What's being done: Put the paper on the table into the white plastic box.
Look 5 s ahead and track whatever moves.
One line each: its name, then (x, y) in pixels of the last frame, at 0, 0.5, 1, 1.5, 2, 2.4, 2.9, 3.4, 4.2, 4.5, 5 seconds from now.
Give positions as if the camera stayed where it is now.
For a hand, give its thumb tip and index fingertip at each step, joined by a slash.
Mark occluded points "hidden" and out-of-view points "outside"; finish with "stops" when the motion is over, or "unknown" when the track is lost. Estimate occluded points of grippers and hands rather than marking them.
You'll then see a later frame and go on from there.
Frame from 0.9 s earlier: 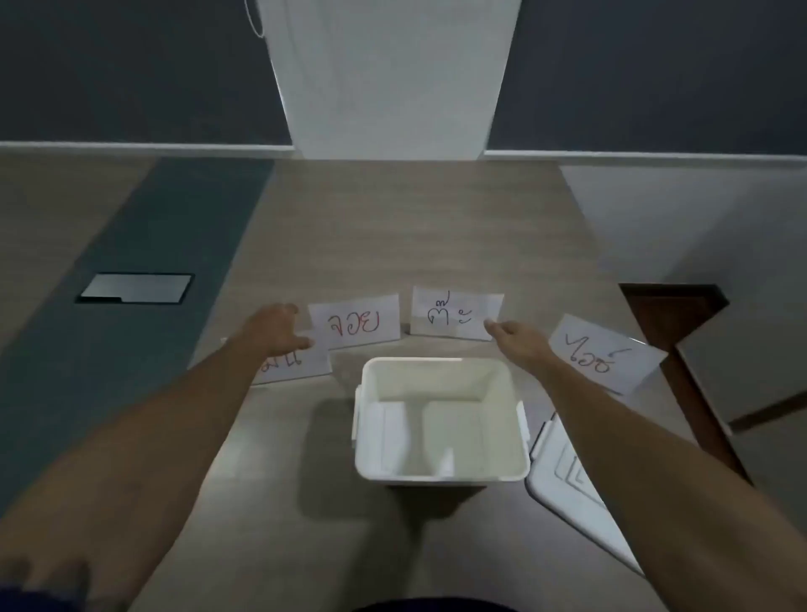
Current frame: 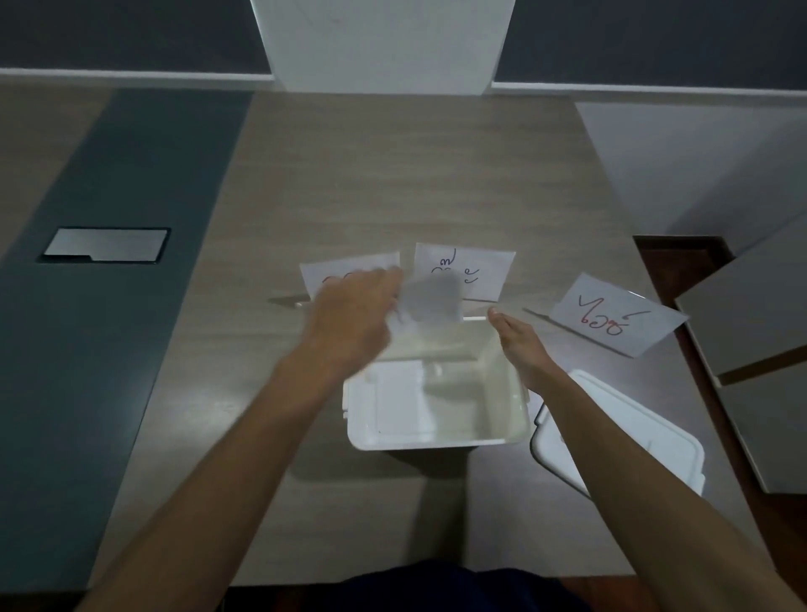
white name card with red writing (มิน): (416, 304) (415, 542) hidden hidden hidden hidden hidden hidden hidden hidden hidden
white name card with red writing (จอย): (351, 270) (351, 270) (325, 440) (343, 423) (370, 482) hidden hidden hidden hidden hidden hidden
white name card with black writing (ต๊ะ): (464, 271) (464, 271) (464, 271) (464, 271) (464, 271) (464, 271) (411, 363) (396, 503) hidden hidden hidden
white name card with red writing (ไอซ์): (614, 315) (614, 315) (614, 315) (614, 315) (614, 315) (614, 315) (614, 315) (614, 315) (461, 428) (353, 434) (371, 463)
white plastic box: (435, 385) (409, 494) (398, 561) (391, 575) (410, 558) (438, 533) (455, 535) (433, 541) (376, 521) (384, 531) (400, 523)
left hand: (379, 302)/(390, 291) (426, 538)/(401, 556) (354, 439)/(347, 410) (337, 430)/(342, 417) (419, 591)/outside (379, 507)/(379, 481) (394, 492)/(399, 470) (367, 507)/(370, 481) (308, 511)/(308, 484) (315, 523)/(314, 499) (332, 516)/(331, 493)
right hand: (489, 313)/(482, 324) (462, 416)/(456, 421) (455, 476)/(455, 504) (449, 487)/(437, 502) (468, 483)/(461, 504) (485, 449)/(491, 430) (505, 418)/(504, 408) (421, 573)/(428, 602) (490, 426)/(491, 418) (396, 467)/(392, 457) (405, 516)/(412, 545)

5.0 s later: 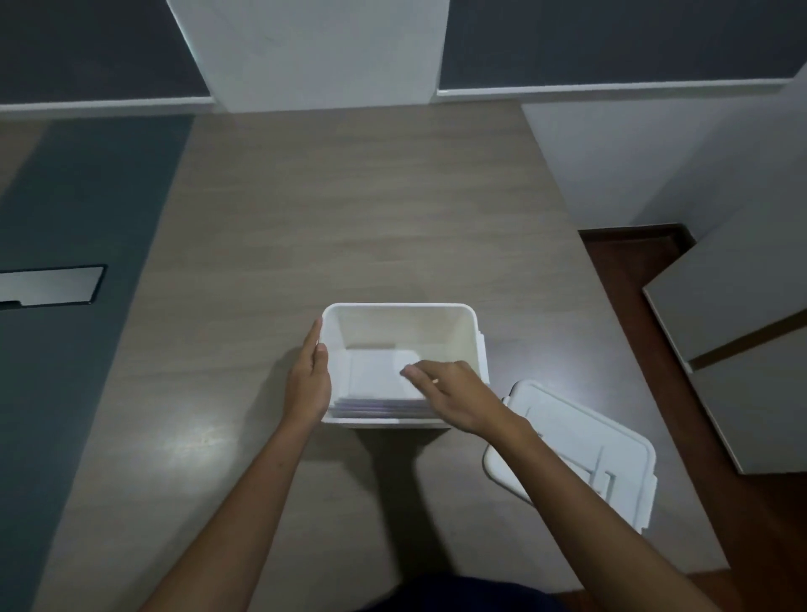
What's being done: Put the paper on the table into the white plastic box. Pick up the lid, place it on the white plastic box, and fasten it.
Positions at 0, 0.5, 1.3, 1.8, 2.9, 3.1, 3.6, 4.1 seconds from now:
white plastic box: (401, 365) (322, 362) (322, 362) (322, 362) (646, 495) (605, 454) (500, 335) (472, 256)
white plastic lid with handle: (574, 459) (513, 399) (481, 370) (618, 379) (678, 489) (632, 445) (508, 317) (476, 237)
left hand: (321, 346)/(320, 319) (418, 306)/(400, 285) (437, 340)/(401, 326) (565, 339)/(526, 291) (631, 448)/(586, 416) (580, 408)/(543, 378) (452, 304)/(415, 288) (409, 230)/(369, 223)
right hand: (409, 366)/(413, 386) (537, 389)/(575, 372) (513, 375)/(540, 390) (642, 401)/(663, 422) (710, 523)/(737, 544) (667, 471)/(703, 475) (565, 325)/(600, 311) (582, 255)/(582, 261)

